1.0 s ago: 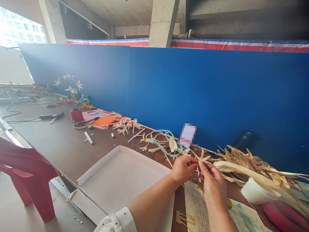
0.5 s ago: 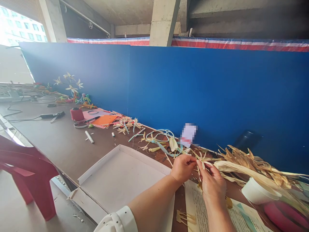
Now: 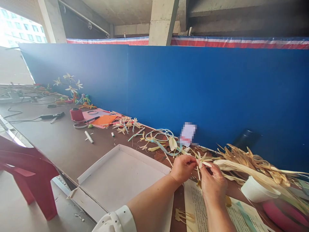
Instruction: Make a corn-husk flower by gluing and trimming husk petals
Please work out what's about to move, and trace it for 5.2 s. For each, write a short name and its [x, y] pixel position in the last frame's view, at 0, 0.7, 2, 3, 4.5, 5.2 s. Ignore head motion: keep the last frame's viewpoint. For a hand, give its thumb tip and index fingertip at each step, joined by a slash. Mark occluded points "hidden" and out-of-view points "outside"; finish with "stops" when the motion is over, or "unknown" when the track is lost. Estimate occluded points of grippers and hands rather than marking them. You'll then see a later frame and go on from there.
pale corn-husk flower: [200, 160] [196, 160] stops
left hand: [195, 163]/[199, 163] [195, 155]/[190, 158] [194, 157]/[190, 158] [190, 156]/[189, 159] [190, 154]/[188, 158] [189, 151]/[186, 153]
right hand: [200, 161]/[200, 162] [196, 162]/[196, 162] stops

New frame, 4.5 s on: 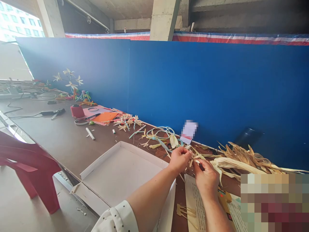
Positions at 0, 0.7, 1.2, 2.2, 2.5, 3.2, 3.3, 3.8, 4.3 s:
pale corn-husk flower: [194, 158] [195, 157] [201, 158] [199, 156] [198, 155] [198, 155] [197, 155] [193, 152] [193, 151]
left hand: [192, 152]/[189, 155] [190, 149]/[188, 150] [188, 148]/[189, 151] [194, 160]/[197, 160] [195, 160]/[196, 160] [197, 160]/[196, 161] [198, 159]/[195, 161] [195, 155]/[192, 157] [193, 152]/[192, 154]
right hand: [195, 159]/[194, 160] [197, 159]/[196, 160] [201, 158]/[202, 160] [197, 157]/[197, 157] [197, 157]/[199, 156] [197, 157]/[197, 155] [196, 158]/[198, 155] [192, 157]/[190, 160] [192, 159]/[191, 161]

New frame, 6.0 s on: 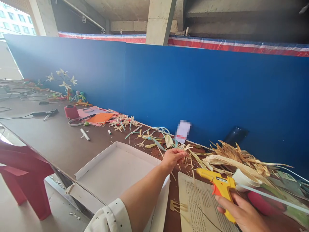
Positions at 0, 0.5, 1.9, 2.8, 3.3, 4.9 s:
yellow hot glue gun: hidden [222, 177] [209, 172] stops

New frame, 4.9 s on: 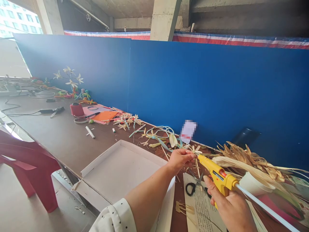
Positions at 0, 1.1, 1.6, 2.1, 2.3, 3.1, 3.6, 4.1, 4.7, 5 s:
pale corn-husk flower: [196, 151] [197, 154] [198, 154] [198, 155] [197, 152] [200, 161] stops
yellow hot glue gun: [220, 176] [241, 201] [237, 198] [241, 203] stops
left hand: [198, 155]/[195, 156] [199, 157]/[194, 159] [200, 157]/[195, 160] [201, 158]/[196, 160] [199, 155]/[195, 158] [203, 161]/[197, 162] [200, 163]/[198, 163] [198, 163]/[198, 163] stops
right hand: [206, 178]/[208, 189] [236, 202]/[240, 201] [233, 197]/[232, 196] [233, 180]/[233, 176] [205, 159]/[206, 159] [199, 159]/[199, 158] [202, 160]/[201, 160] [201, 162]/[201, 161] stops

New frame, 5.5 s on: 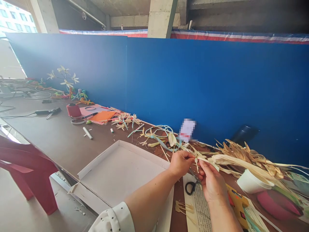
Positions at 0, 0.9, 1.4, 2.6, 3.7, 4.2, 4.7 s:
pale corn-husk flower: [198, 158] [200, 161] [201, 161] [201, 164] [203, 167] [203, 166] [202, 160]
left hand: [194, 159]/[195, 158] [199, 162]/[198, 161] [200, 163]/[198, 163] [202, 165]/[199, 165] [203, 169]/[201, 169] [202, 169]/[201, 168] [202, 164]/[199, 164]
right hand: [199, 159]/[199, 159] [206, 159]/[204, 159] [205, 158]/[205, 159] [206, 159]/[208, 158] [204, 161]/[206, 161] [204, 161]/[205, 161] [216, 158]/[208, 158]

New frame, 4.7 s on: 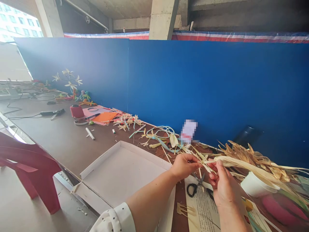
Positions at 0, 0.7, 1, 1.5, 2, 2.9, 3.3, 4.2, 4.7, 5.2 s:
pale corn-husk flower: [204, 162] [202, 158] [203, 159] [205, 161] [204, 162] [202, 163] [205, 172] [204, 169] stops
left hand: [204, 165]/[201, 165] [201, 161]/[200, 161] [204, 162]/[200, 162] [210, 166]/[203, 164] [208, 166]/[201, 163] [207, 166]/[200, 164] [209, 175]/[204, 173] [210, 171]/[203, 170] stops
right hand: [218, 160]/[210, 160] [203, 166]/[203, 163] [203, 165]/[202, 163] [203, 166]/[202, 165] [202, 166]/[201, 166] [204, 168]/[205, 164] [216, 162]/[209, 164] [207, 165]/[207, 166] [205, 164]/[207, 165] [209, 160]/[205, 163]

